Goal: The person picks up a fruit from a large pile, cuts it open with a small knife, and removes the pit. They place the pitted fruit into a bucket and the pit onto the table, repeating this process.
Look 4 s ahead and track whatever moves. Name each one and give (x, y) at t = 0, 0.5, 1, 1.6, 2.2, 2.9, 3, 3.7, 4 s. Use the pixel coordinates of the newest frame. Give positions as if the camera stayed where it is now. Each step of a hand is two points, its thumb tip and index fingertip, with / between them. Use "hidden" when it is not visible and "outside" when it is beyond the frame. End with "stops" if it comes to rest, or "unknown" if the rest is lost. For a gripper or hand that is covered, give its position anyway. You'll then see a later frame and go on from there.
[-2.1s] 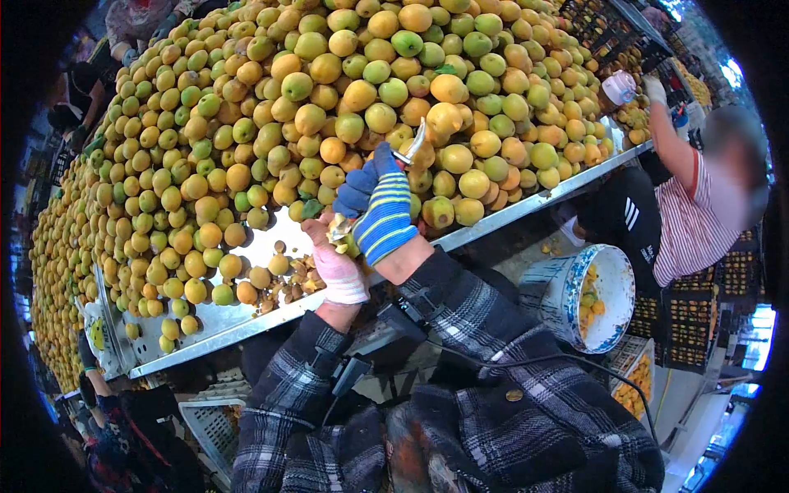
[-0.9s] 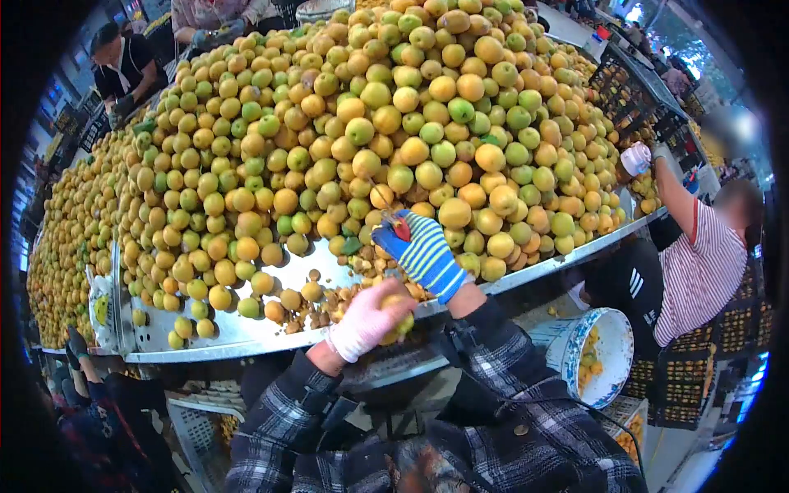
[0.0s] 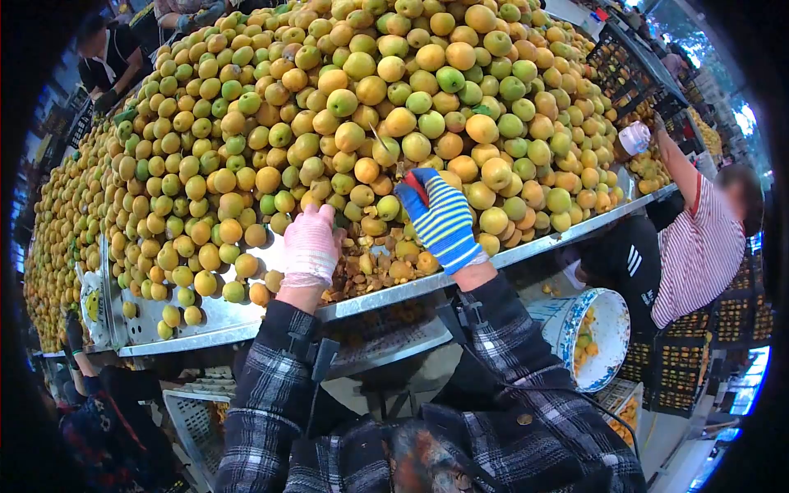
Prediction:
small red-handled curved knife: (404, 171) (392, 210) (632, 280) (596, 301) (369, 221) (358, 212) (358, 214) (369, 202) (369, 212)
yellow apricot with green tinge: hidden hidden hidden (435, 174) (332, 238) (327, 227) (327, 228) (326, 220) (324, 214)
left hand: (338, 230)/(326, 218) (364, 235)/(360, 232) (432, 281)/(426, 265) (451, 204)/(449, 171) (304, 245)/(332, 208) (316, 236)/(325, 204) (317, 237)/(326, 203) (306, 227)/(321, 198) (302, 220)/(320, 195)
right hand: (397, 187)/(412, 178) (379, 234)/(387, 215) (614, 293)/(617, 289) (591, 309)/(596, 311) (375, 244)/(380, 236) (348, 229)/(359, 229) (348, 231)/(357, 235) (379, 201)/(368, 242) (368, 224)/(361, 235)

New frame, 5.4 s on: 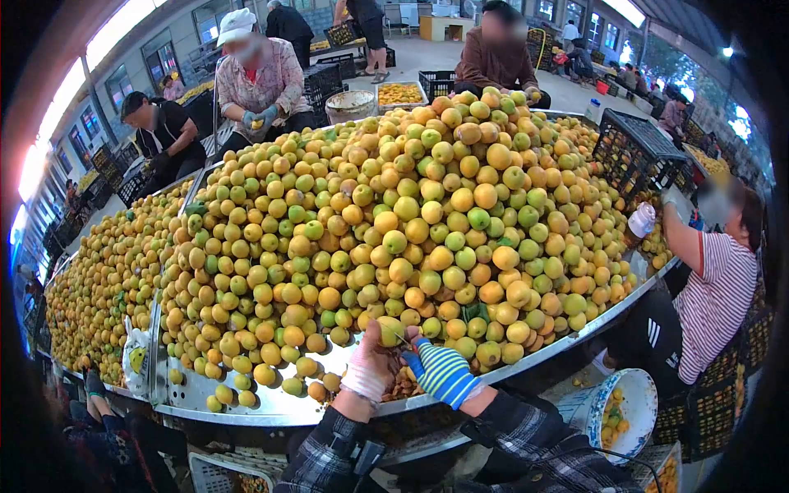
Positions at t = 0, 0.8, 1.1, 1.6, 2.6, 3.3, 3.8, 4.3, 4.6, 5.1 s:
small red-handled curved knife: (409, 345) (418, 341) (416, 338) (410, 346) (417, 346) (437, 317) (431, 318) (427, 330) (431, 330) (420, 345)
yellow apricot with green tinge: (388, 332) (397, 330) (402, 328) (390, 334) (397, 333) (394, 332) (415, 337) (411, 344) (412, 345) (404, 351)
left hand: (370, 322)/(402, 323) (404, 332)/(393, 314) (390, 330)/(408, 320) (385, 325)/(395, 323) (388, 327)/(400, 318) (401, 345)/(395, 315) (411, 342)/(404, 326) (404, 344)/(403, 335) (410, 345)/(409, 336) (390, 336)/(408, 340)
right hand: (406, 356)/(413, 336) (414, 351)/(428, 351) (417, 350)/(428, 348) (407, 355)/(419, 350) (410, 354)/(421, 354) (423, 337)/(429, 328) (418, 337)/(421, 322) (409, 347)/(416, 335) (415, 340)/(415, 339) (404, 359)/(420, 341)

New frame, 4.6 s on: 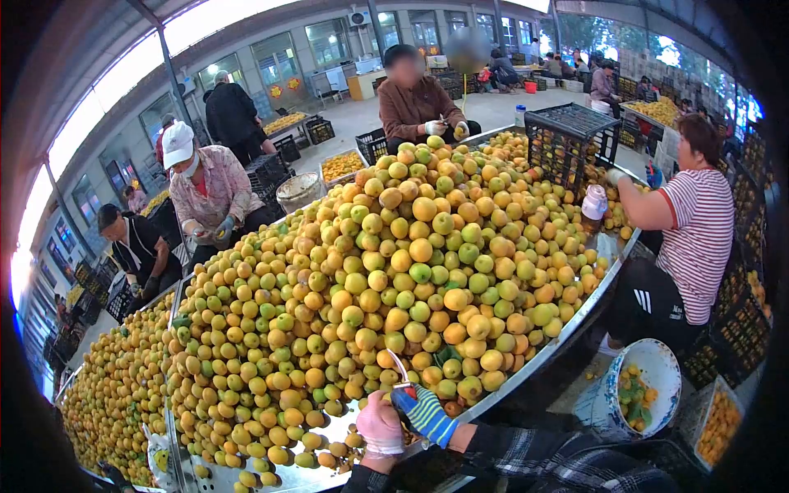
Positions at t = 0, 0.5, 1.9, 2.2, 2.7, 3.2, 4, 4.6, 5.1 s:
small red-handled curved knife: (404, 383) (395, 398) (426, 353) (423, 361) (430, 350) (428, 349) (369, 384) (379, 388) (387, 375)
yellow apricot with green tinge: (390, 401) (386, 407) (394, 410) (405, 414) (400, 409) (398, 407) (350, 389) (368, 394) (367, 398)
left hand: (387, 401)/(385, 394) (370, 397)/(389, 397) (379, 402)/(393, 392) (378, 397)/(400, 399) (382, 396)/(402, 397) (381, 397)/(401, 395) (339, 382)/(358, 378) (360, 391)/(367, 388) (362, 395)/(364, 381)
right hand: (392, 396)/(393, 395) (383, 414)/(396, 395) (407, 354)/(415, 371) (399, 368)/(401, 369) (419, 344)/(426, 372) (415, 339)/(417, 366) (364, 394)/(376, 381) (374, 405)/(384, 393) (381, 379)/(383, 385)

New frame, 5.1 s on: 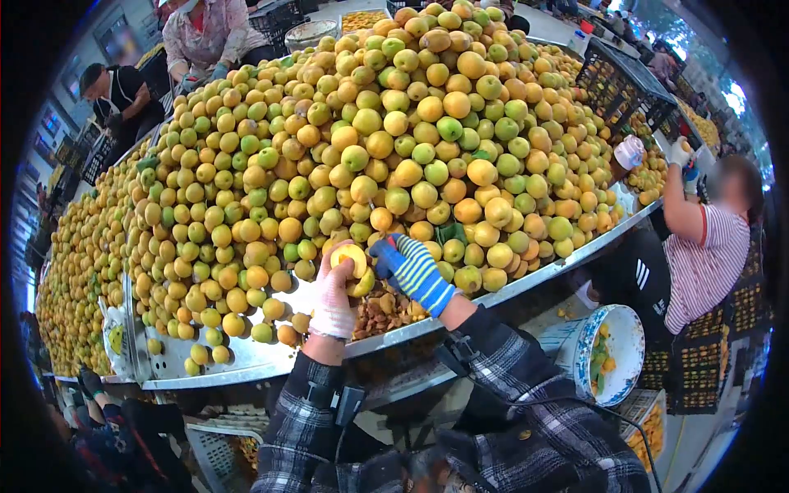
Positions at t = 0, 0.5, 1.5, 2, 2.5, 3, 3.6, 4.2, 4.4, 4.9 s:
small red-handled curved knife: (383, 242) (398, 232) (371, 270) (364, 265) (365, 266) (365, 266) (363, 264) (366, 270) stops
yellow apricot with green tinge: (353, 267) (412, 365) hidden hidden hidden hidden hidden hidden hidden hidden
small yellow apricot: hidden hidden (339, 286) (348, 278) (345, 278) (345, 276) (329, 257) (338, 256) stops
left hand: (347, 263)/(352, 245) (393, 359)/(410, 360) (341, 302)/(335, 260) (349, 283)/(350, 258) (336, 275)/(348, 267) (345, 271)/(350, 263) (316, 262)/(330, 246) (329, 259)/(345, 244) (324, 256)/(353, 247) (316, 255)/(344, 245)
right hand: (375, 246)/(375, 253) (395, 242)/(401, 243) (372, 282)/(372, 284) (368, 277)/(369, 279) (366, 276)/(368, 277) (362, 281)/(365, 279) (366, 269)/(365, 295) (363, 282)/(378, 280) stops

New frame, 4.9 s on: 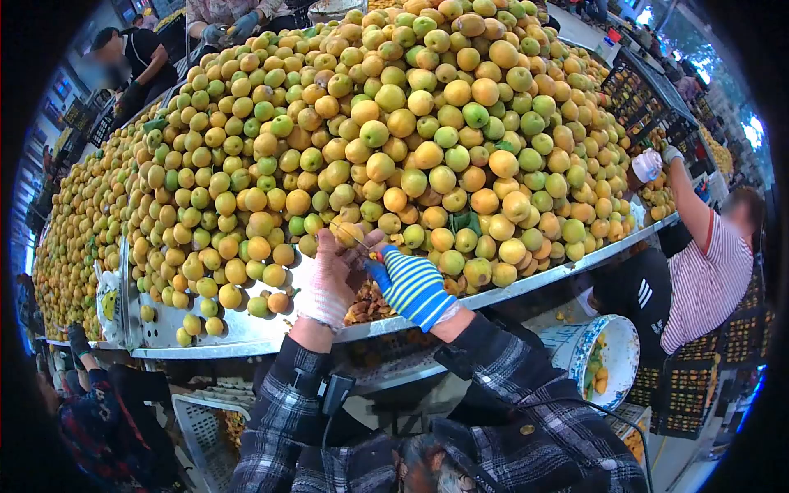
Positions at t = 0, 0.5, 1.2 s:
left hand: (325, 231)/(355, 223) (342, 234)/(337, 220) (349, 234)/(350, 220)

